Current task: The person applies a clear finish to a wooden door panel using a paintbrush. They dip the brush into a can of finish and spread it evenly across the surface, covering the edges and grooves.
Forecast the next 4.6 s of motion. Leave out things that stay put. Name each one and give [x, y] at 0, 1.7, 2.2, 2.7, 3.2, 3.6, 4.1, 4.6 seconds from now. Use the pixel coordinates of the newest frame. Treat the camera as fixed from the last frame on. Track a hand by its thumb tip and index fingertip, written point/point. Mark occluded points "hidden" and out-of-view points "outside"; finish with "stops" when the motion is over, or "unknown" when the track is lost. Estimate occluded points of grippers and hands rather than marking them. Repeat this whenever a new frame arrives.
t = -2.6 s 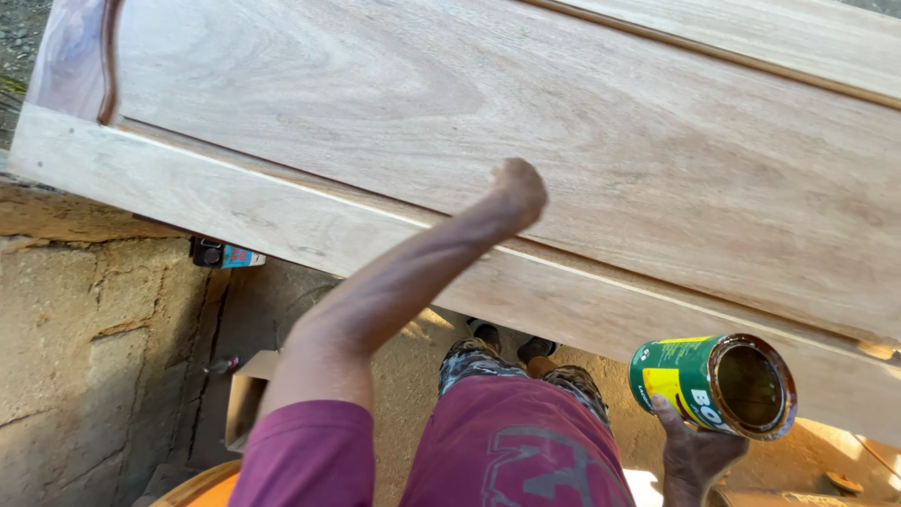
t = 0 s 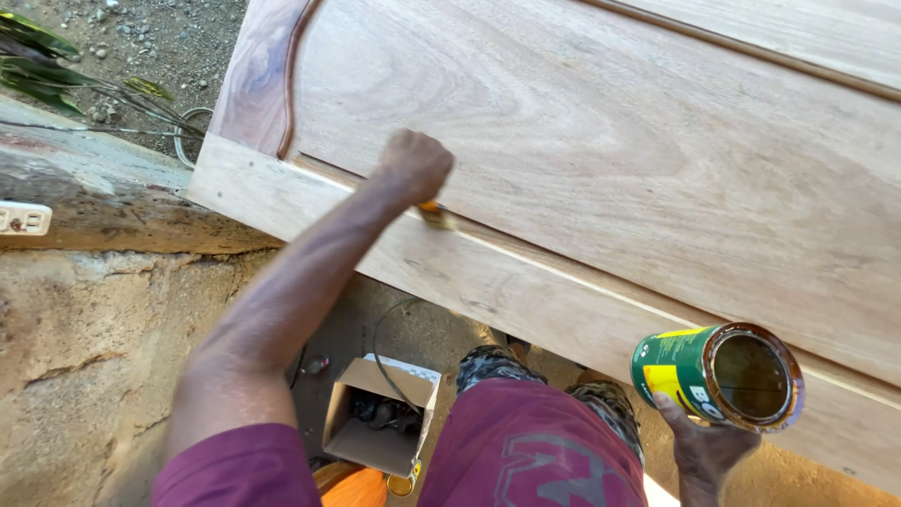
green and yellow can of finish: [717, 376] hidden [709, 388] [791, 466] outside outside outside outside
yellow-handled paintbrush: [428, 207] [278, 160] [449, 229] [741, 346] outside outside outside outside
left hand: [419, 174]/[413, 177] [268, 123]/[252, 130] [484, 205]/[475, 216] [685, 371]/[712, 354] outside outside outside outside

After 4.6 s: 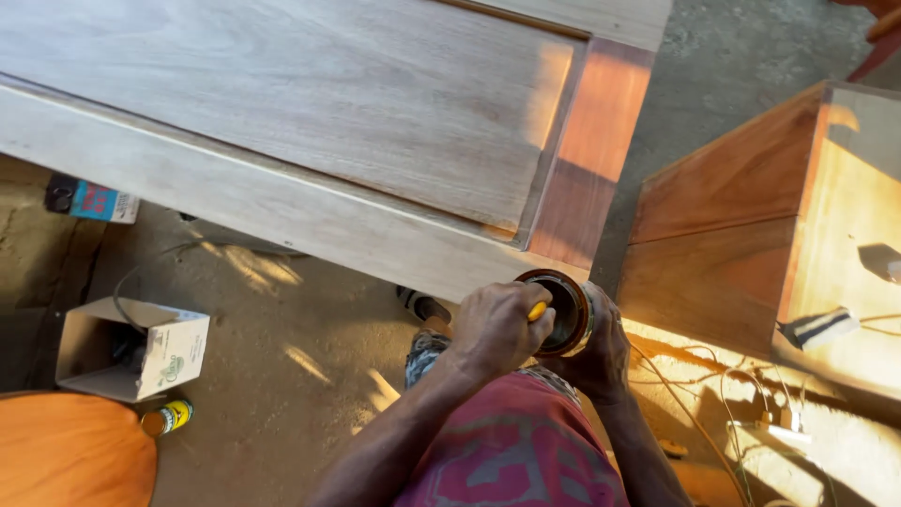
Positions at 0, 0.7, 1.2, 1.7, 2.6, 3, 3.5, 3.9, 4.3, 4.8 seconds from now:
green and yellow can of finish: [558, 313] [569, 315] [571, 312] [567, 317] [568, 321] [556, 320] [612, 297] [693, 346] [699, 345] [716, 359]
yellow-handled paintbrush: [536, 311] [544, 305] [542, 293] [518, 319] [539, 356] [541, 362] [476, 306] [588, 314] [391, 219] [463, 234]
left hand: [552, 315]/[545, 305] [556, 313]/[539, 309] [550, 300]/[536, 299] [507, 315]/[515, 311] [544, 378]/[557, 354] [538, 393]/[548, 369] [484, 314]/[478, 303] [584, 312]/[577, 312] [394, 216]/[387, 226] [478, 228]/[472, 243]
right hand: [532, 352]/[589, 290] [540, 349]/[593, 290] [544, 346]/[598, 286] [540, 348]/[595, 291] [549, 362]/[595, 288] [542, 353]/[588, 291] [585, 333]/[639, 287] [644, 373]/[717, 336] [656, 373]/[727, 340] [669, 383]/[735, 358]

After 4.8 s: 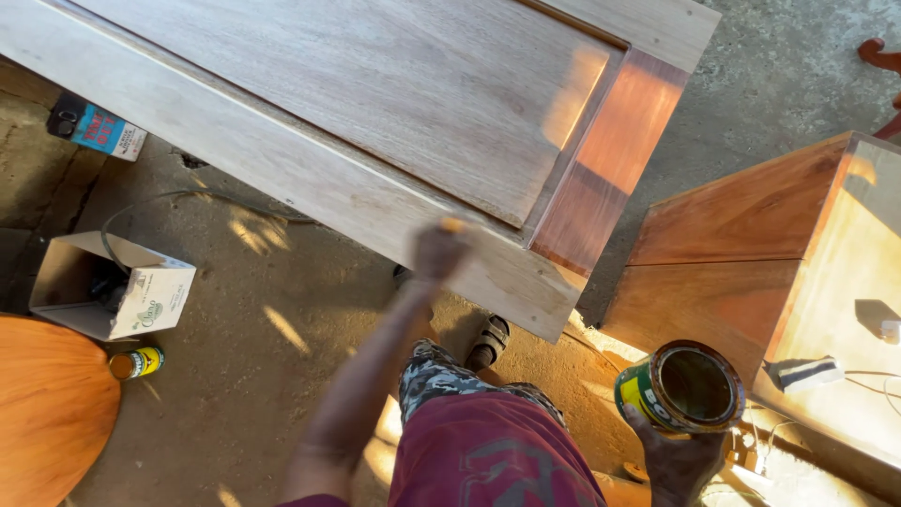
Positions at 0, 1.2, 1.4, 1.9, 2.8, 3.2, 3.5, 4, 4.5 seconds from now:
green and yellow can of finish: [681, 390] [676, 380] [670, 376] [715, 419] [731, 433] [726, 428] [710, 408] [675, 365] [657, 360]
yellow-handled paintbrush: [452, 227] [547, 285] [517, 252] [603, 304] [606, 273] [607, 258] [481, 281] [427, 302] [475, 310]
left hand: [467, 223]/[460, 238] [556, 282]/[557, 284] [527, 247]/[523, 254] [635, 299]/[626, 299] [644, 326]/[634, 319] [611, 279]/[600, 275] [490, 290]/[485, 285] [434, 300]/[434, 294] [470, 306]/[473, 309]
right hand: [631, 407]/[700, 392] [626, 395]/[693, 380] [622, 392]/[693, 376] [658, 420]/[731, 419] [671, 431]/[739, 438] [670, 430]/[729, 435] [655, 419]/[715, 413] [622, 390]/[677, 366] [605, 386]/[663, 354]

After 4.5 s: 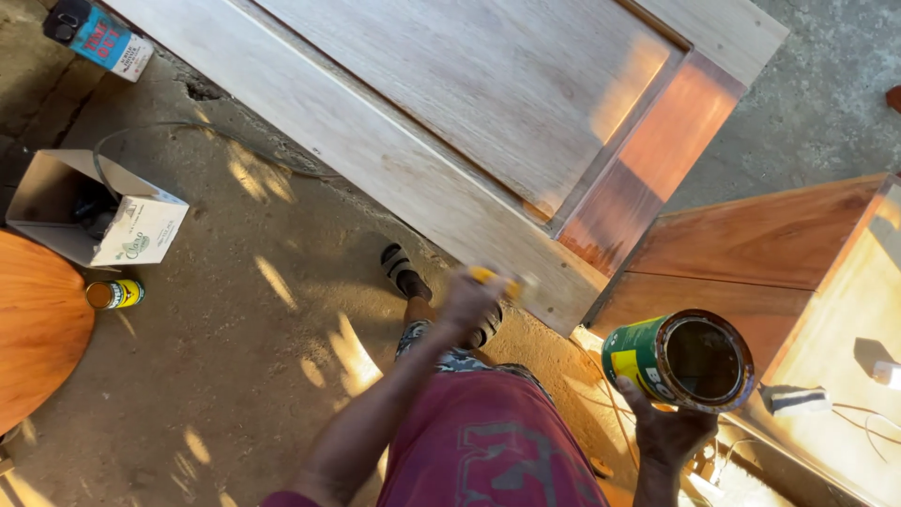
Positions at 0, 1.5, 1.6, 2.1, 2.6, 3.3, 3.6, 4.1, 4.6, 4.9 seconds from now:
green and yellow can of finish: [679, 362] [684, 362] [674, 351] [634, 326] [641, 323] [649, 334] [648, 333] [641, 329] [664, 332] [670, 343]
yellow-handled paintbrush: [500, 282] [466, 274] [502, 281] [500, 283] [441, 254] [448, 214] [498, 241] [477, 211] [439, 123] [586, 180]
left hand: [497, 277]/[497, 280] [481, 271]/[480, 276] [506, 284]/[508, 288] [503, 286]/[505, 287] [447, 257]/[447, 261] [439, 204]/[436, 212] [497, 238]/[500, 238] [477, 209]/[474, 209] [443, 130]/[439, 143] [566, 193]/[565, 195]
right hand: [621, 378]/[685, 358] [625, 377]/[686, 358] [618, 371]/[676, 351] [585, 355]/[647, 323] [591, 351]/[654, 325] [597, 355]/[664, 330] [595, 355]/[663, 330] [588, 351]/[654, 330] [601, 344]/[673, 335] [610, 348]/[673, 349]

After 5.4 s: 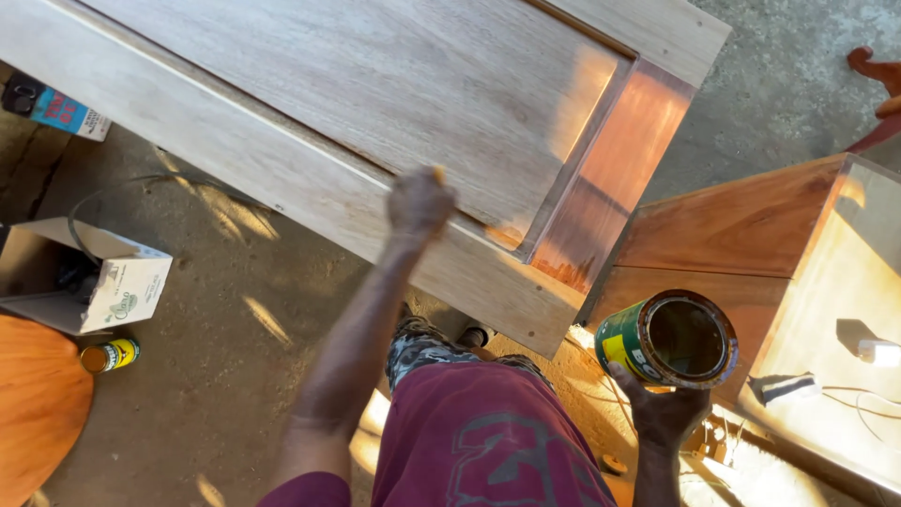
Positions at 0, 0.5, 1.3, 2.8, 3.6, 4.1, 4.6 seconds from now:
green and yellow can of finish: [666, 341] [672, 355] [653, 333] [502, 348] [520, 358] [561, 373] [597, 393]
yellow-handled paintbrush: [438, 176] [548, 204] [494, 291] [312, 224] [406, 306] [286, 233] [409, 268]
left hand: [441, 186]/[439, 198] [552, 204]/[544, 214] [504, 289]/[492, 292] [313, 219]/[311, 214] [401, 318]/[403, 305] [302, 239]/[299, 231] [409, 261]/[418, 266]
right hand: [615, 364]/[677, 342] [620, 377]/[679, 354] [605, 361]/[662, 333] [455, 363]/[510, 348] [469, 369]/[528, 359] [510, 384]/[566, 376] [545, 408]/[600, 390]

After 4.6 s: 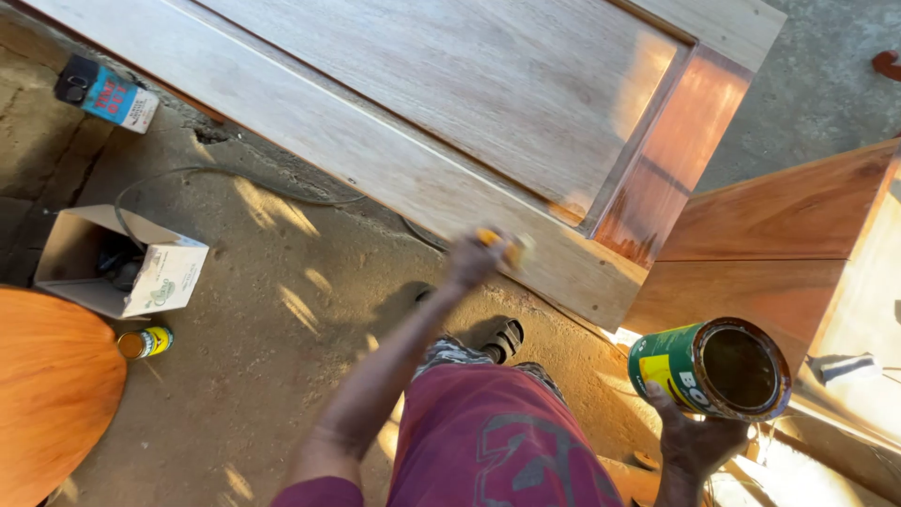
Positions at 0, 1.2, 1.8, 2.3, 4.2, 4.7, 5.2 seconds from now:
green and yellow can of finish: [710, 369] [658, 294] [620, 265] [668, 312] hidden [534, 151] [551, 172]
yellow-handled paintbrush: [501, 244] [540, 212] [396, 67] [639, 197] outside [413, 127] [338, 112]
left hand: [502, 236]/[509, 242] [531, 211]/[524, 200] [383, 74]/[383, 83] [627, 204]/[623, 207] outside [409, 119]/[411, 121] [352, 116]/[342, 111]
right hand: [652, 383]/[711, 367] [606, 321]/[666, 288] [565, 283]/[618, 270] [612, 305]/[667, 303] unknown

